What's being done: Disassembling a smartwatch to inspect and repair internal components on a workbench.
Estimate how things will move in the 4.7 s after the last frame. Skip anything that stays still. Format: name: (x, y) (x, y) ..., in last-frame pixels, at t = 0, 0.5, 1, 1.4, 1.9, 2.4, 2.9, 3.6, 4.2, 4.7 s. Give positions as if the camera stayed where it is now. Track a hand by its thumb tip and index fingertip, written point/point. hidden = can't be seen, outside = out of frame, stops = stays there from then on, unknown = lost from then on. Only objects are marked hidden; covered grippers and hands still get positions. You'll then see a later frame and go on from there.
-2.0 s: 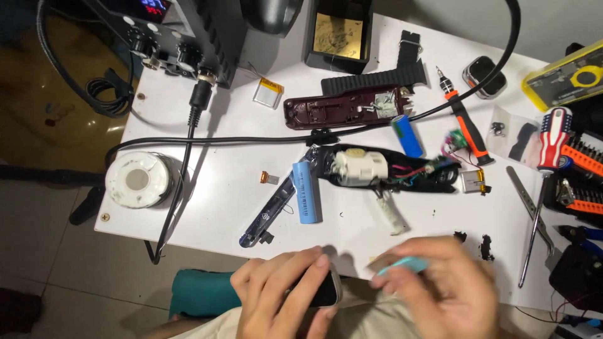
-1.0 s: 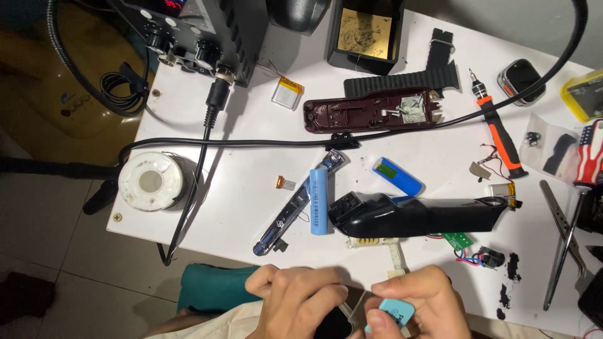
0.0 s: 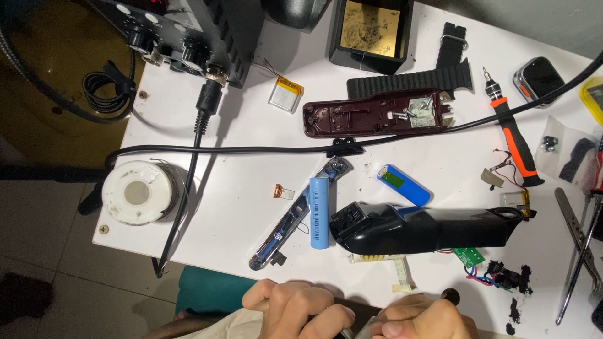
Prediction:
smartwatch body with black screen and metal frame: (345, 334) (345, 335) (346, 334) (339, 336) (338, 336) (336, 330) (333, 330) (334, 330) (333, 337) (332, 337)
teal-handled metal pry tool: (369, 330) (371, 326) (385, 323) (387, 325) (385, 326) (382, 324) (377, 318) (378, 311) (379, 324) (379, 320)
left hand: (355, 312)/(354, 315) (363, 315)/(353, 314) (367, 319)/(353, 318) (369, 323)/(354, 314) (370, 320)/(353, 314) (362, 322)/(325, 330) (355, 319)/(321, 331) (352, 315)/(319, 328) (368, 323)/(344, 314) (363, 320)/(344, 315)
right hand: (385, 322)/(389, 333) (389, 323)/(389, 336) (388, 333)/(397, 327) (366, 317)/outside (375, 312)/outside (371, 309)/outside (375, 314)/outside (377, 313)/(397, 334) (373, 317)/outside (373, 308)/outside

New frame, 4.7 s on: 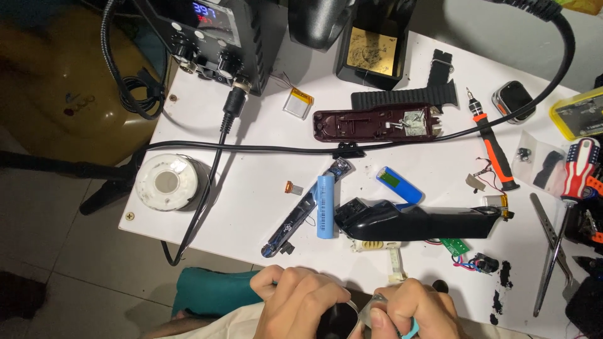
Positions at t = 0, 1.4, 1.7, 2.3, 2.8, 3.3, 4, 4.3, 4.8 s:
smartwatch body with black screen and metal frame: (339, 321) (335, 323) (335, 323) (333, 324) (330, 326) (328, 327) stops
teal-handled metal pry tool: (380, 311) (374, 311) (373, 310) (368, 309) (365, 309) (362, 308) (361, 307) (360, 309) (357, 312)
left hand: (367, 305)/(349, 303) (357, 299)/(351, 307) (358, 298)/(349, 307) (355, 298)/(346, 307) (349, 298)/(342, 310) (346, 298)/(344, 310) (351, 310)/(344, 303) (348, 314)/(337, 302) (347, 323)/(333, 304)
right hand: (375, 299)/(403, 336) (373, 306)/outside (374, 307)/outside (373, 297)/outside (377, 307)/outside (376, 301)/outside (374, 306)/outside (372, 326)/outside (374, 328)/outside

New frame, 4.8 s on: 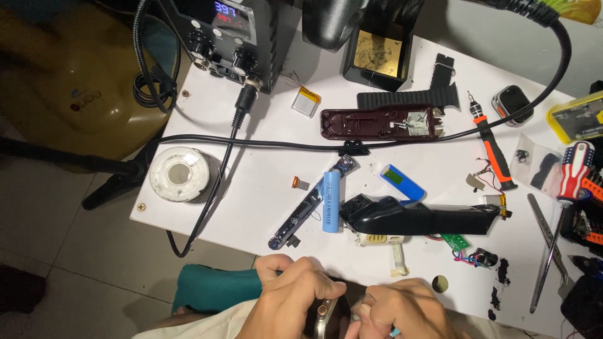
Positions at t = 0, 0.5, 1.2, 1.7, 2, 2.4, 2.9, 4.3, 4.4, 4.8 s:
right hand: (378, 321)/(386, 336) (371, 308)/(385, 335) (373, 307)/(386, 335) (362, 315)/outside (356, 317)/outside (366, 309)/outside (361, 313)/outside (363, 299)/(386, 326) (367, 300)/(387, 326) (363, 298)/(384, 322)

